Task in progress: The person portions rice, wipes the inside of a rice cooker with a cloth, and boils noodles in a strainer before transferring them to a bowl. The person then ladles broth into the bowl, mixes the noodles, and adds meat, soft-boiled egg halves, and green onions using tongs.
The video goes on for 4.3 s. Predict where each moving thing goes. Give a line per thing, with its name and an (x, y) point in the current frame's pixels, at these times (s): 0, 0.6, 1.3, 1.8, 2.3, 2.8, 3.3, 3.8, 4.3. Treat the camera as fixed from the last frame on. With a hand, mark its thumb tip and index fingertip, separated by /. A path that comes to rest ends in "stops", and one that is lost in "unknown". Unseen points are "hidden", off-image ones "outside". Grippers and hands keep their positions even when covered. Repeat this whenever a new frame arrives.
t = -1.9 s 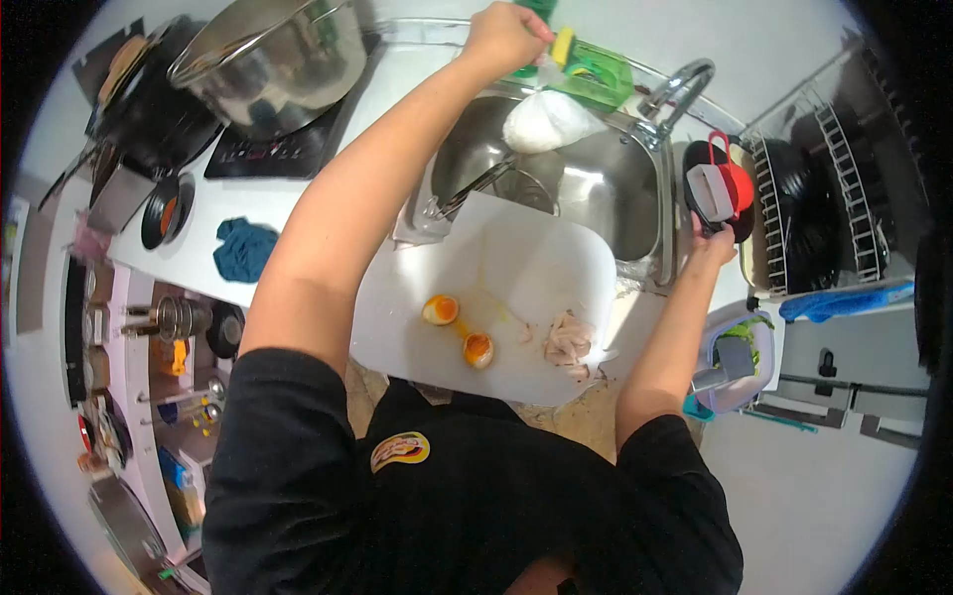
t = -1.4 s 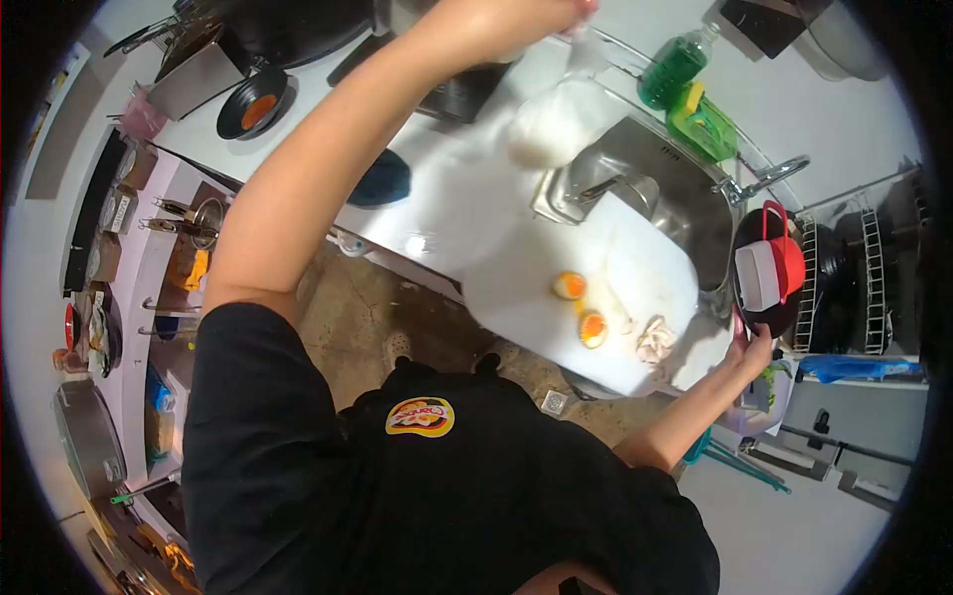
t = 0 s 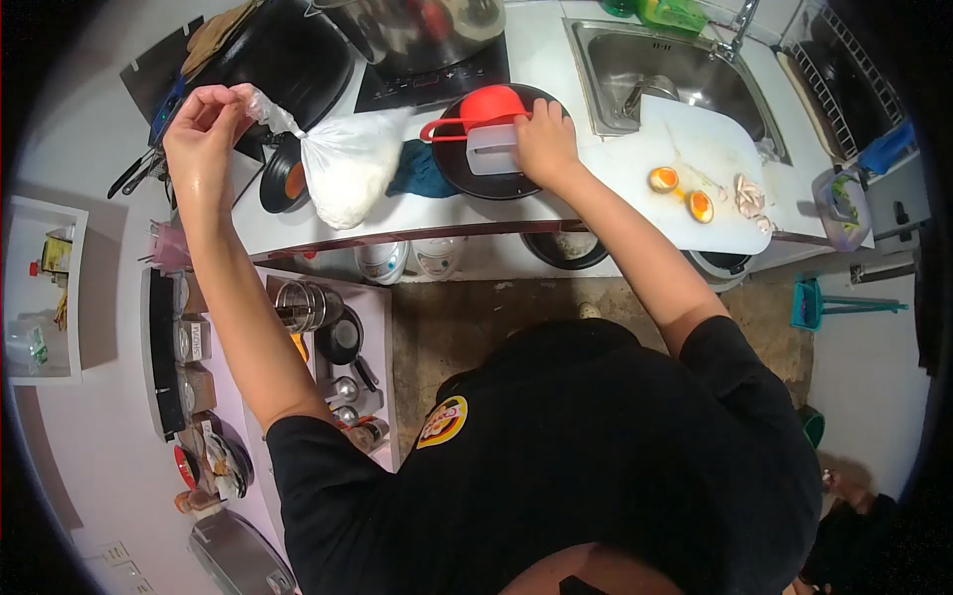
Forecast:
clear plastic bag of rice: (350, 167) (420, 134) (484, 123) (520, 121) (500, 139) (522, 144) (512, 143) (520, 144) (507, 138)
clear rectangular plastic container: (494, 150) (614, 205) (611, 179) stops
small translucent plastic lid: hidden (525, 143) (587, 128) hidden hidden hidden hidden hidden hidden
left hand: (236, 95)/(232, 96) (321, 38)/(317, 39) (400, 17)/(398, 12) (464, 38)/(468, 42) (513, 120)/(510, 109) (514, 128)/(492, 120) (473, 140)/(459, 140) (479, 121)/(460, 113) (537, 180)/(473, 141)
right hand: (523, 141)/(525, 128) (639, 204)/(637, 184) (594, 102)/(590, 103) (584, 104)/(585, 71) (497, 91)/(494, 92) (520, 95)/(515, 101) (556, 123)/(562, 107) (569, 117)/(573, 114) (498, 94)/(497, 86)

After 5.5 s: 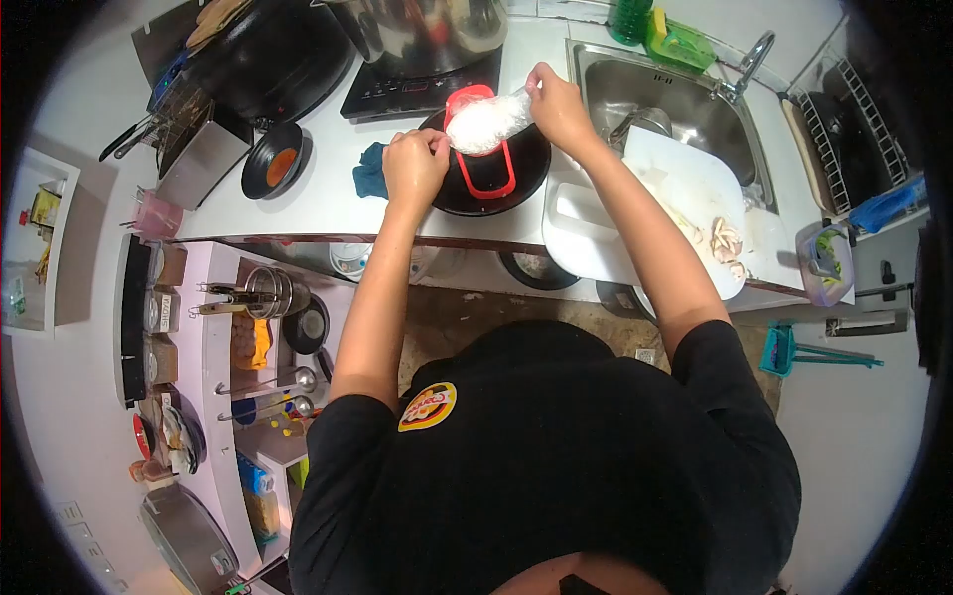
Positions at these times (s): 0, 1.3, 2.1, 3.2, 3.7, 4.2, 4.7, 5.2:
clear plastic bag of rice: (485, 122) (462, 111) (461, 101) (721, 335) hidden hidden hidden hidden
white plastic rice paddle: hidden hidden hidden hidden hidden hidden (884, 117) (514, 200)
left hand: (448, 140)/(439, 139) (429, 61)/(424, 63) (428, 66)/(425, 70) (357, 174)/(348, 162) (870, 182)/(871, 177) unknown
right hand: (531, 83)/(532, 82) (509, 99)/(500, 97) (486, 85)/(501, 85) (738, 353)/(737, 335) (702, 284)/(708, 271) (721, 337)/(717, 333) (727, 369)/(722, 369) (712, 345)/(703, 357)

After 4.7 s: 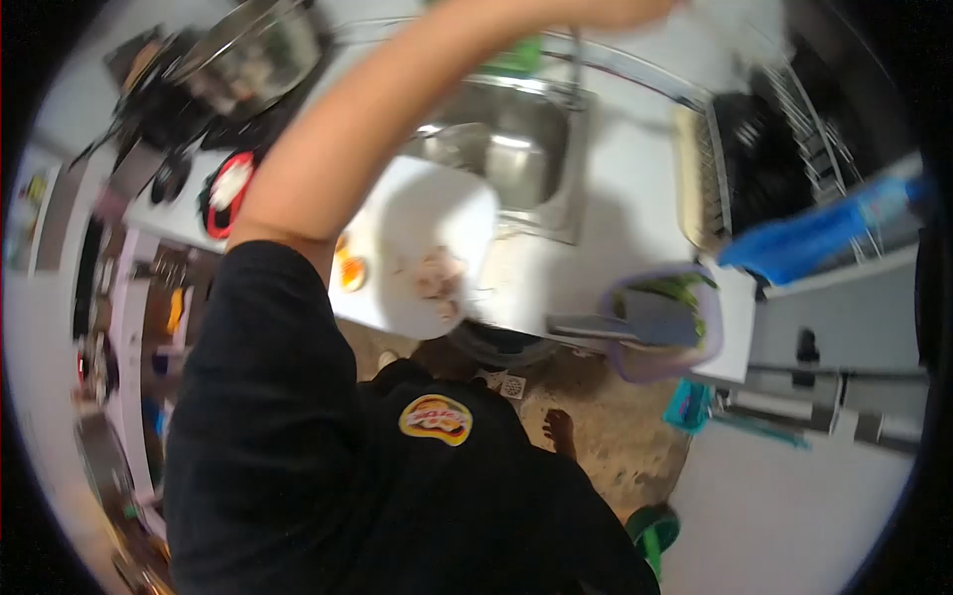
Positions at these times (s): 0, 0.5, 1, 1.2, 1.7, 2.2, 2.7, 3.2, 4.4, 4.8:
red rice mold with handle: (228, 189) (228, 189) (228, 184) (229, 182) (228, 184) (225, 186) (211, 176) (260, 162) (217, 199) (221, 198)
white plastic rice paddle: (737, 33) (203, 233) (197, 202) (201, 191) (218, 183) (205, 181) (178, 167) (214, 187) (212, 196) (223, 196)
left hand: (612, 52)/(628, 47) (185, 273)/(184, 253) (185, 232)/(183, 214) (188, 218)/(187, 201) (197, 208)/(208, 199) (185, 194)/(197, 186) (166, 192)/(175, 180) (201, 199)/(209, 191) (197, 208)/(207, 202) (205, 200)/(218, 198)
right hand: (546, 415)/(544, 413) (397, 380)/(395, 390) (237, 215)/(252, 212) (238, 210)/(251, 206) (241, 199)/(247, 199) (238, 192)/(245, 199) (226, 173)/(231, 185) (271, 145)/(288, 149) (237, 186)/(234, 200) (242, 187)/(239, 202)

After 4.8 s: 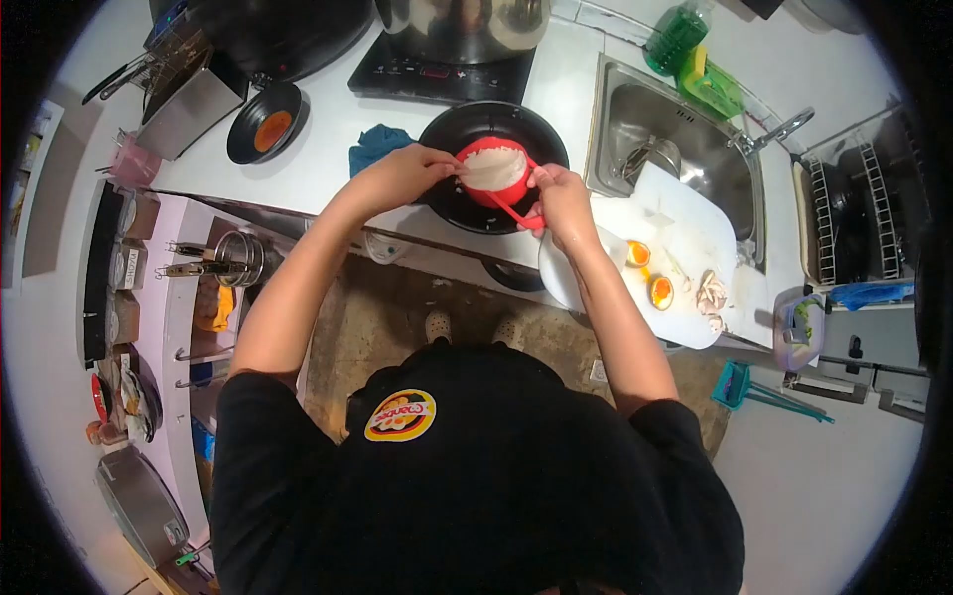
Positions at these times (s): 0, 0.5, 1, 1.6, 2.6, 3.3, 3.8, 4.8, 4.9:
red rice mold with handle: (494, 173) (493, 168) (507, 167) (514, 175) outside outside stops
white plastic rice paddle: (488, 170) (491, 167) (470, 146) (434, 205) hidden hidden hidden (487, 168) (487, 168)
left hand: (453, 168)/(460, 167) (461, 184)/(464, 180) (429, 160)/(441, 165) (391, 273)/(384, 247) outside outside outside (298, 556)/(298, 546) (292, 538)/(293, 529)
right hand: (538, 167)/(531, 187) (539, 169)/(530, 189) (555, 161)/(542, 183) (582, 189)/(557, 195) outside outside outside (450, 480)/(458, 473) (453, 478)/(459, 472)

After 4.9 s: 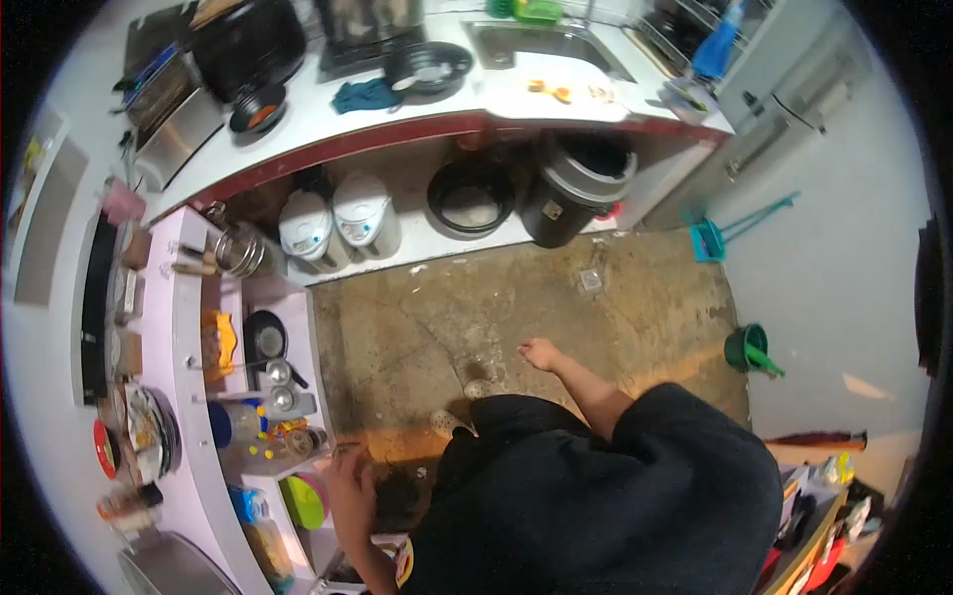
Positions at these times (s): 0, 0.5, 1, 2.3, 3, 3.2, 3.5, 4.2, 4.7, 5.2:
dark teal cloth: (365, 97) (360, 93) (315, 255) (144, 573) outside outside (158, 560) (125, 560) (137, 588) outside
left hand: (368, 467)/(365, 449) (353, 378)/(352, 364) (286, 459)/(273, 454) (138, 575)/(126, 578) unknown
right hand: (517, 354)/(520, 353) (358, 115)/(351, 107) (282, 244)/(273, 242) (131, 560)/(117, 547) stops

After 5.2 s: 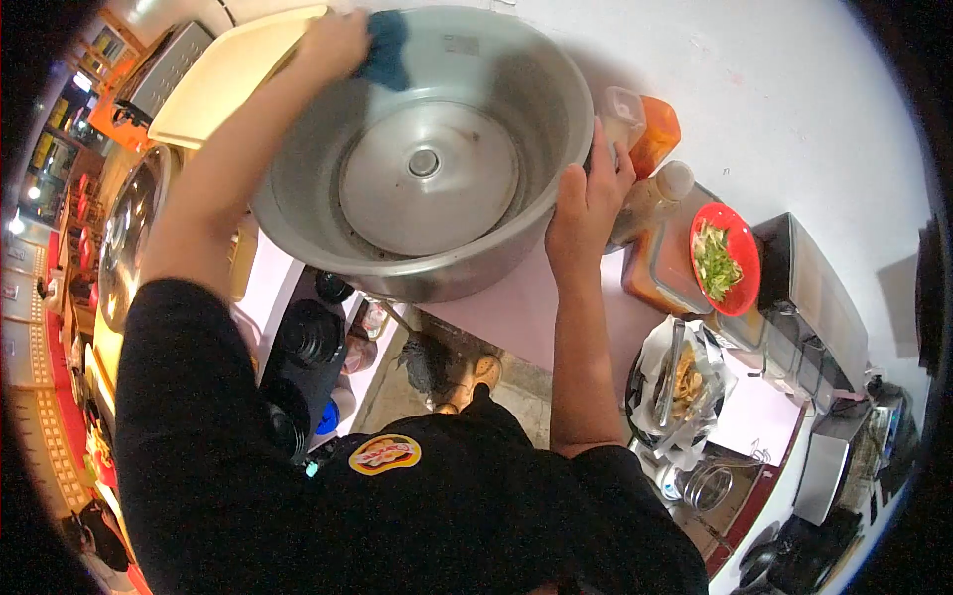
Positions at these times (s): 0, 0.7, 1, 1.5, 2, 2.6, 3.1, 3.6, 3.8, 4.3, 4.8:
dark teal cloth: (383, 49) (425, 41) (257, 170) (393, 248) (436, 269) (564, 201) (592, 93) (530, 46) (395, 29) (534, 57) (509, 23)
left hand: (365, 41)/(357, 20) (405, 34)/(408, 7) (239, 156)/(236, 144) (393, 252)/(400, 226) (391, 292)/(436, 260) (524, 223)/(548, 184) (568, 110)/(582, 81) (503, 54)/(516, 31) (388, 39)/(398, 14) (535, 81)/(539, 53) (497, 42)/(517, 23)
right hand: (565, 170)/(595, 126) (556, 168)/(589, 122) (561, 166)/(589, 123) (561, 167)/(587, 123) (573, 162)/(585, 122) (583, 172)/(579, 133) (574, 172)/(582, 133) (571, 170)/(584, 126) (572, 173)/(584, 130) (542, 186)/(588, 136) (539, 202)/(589, 148)

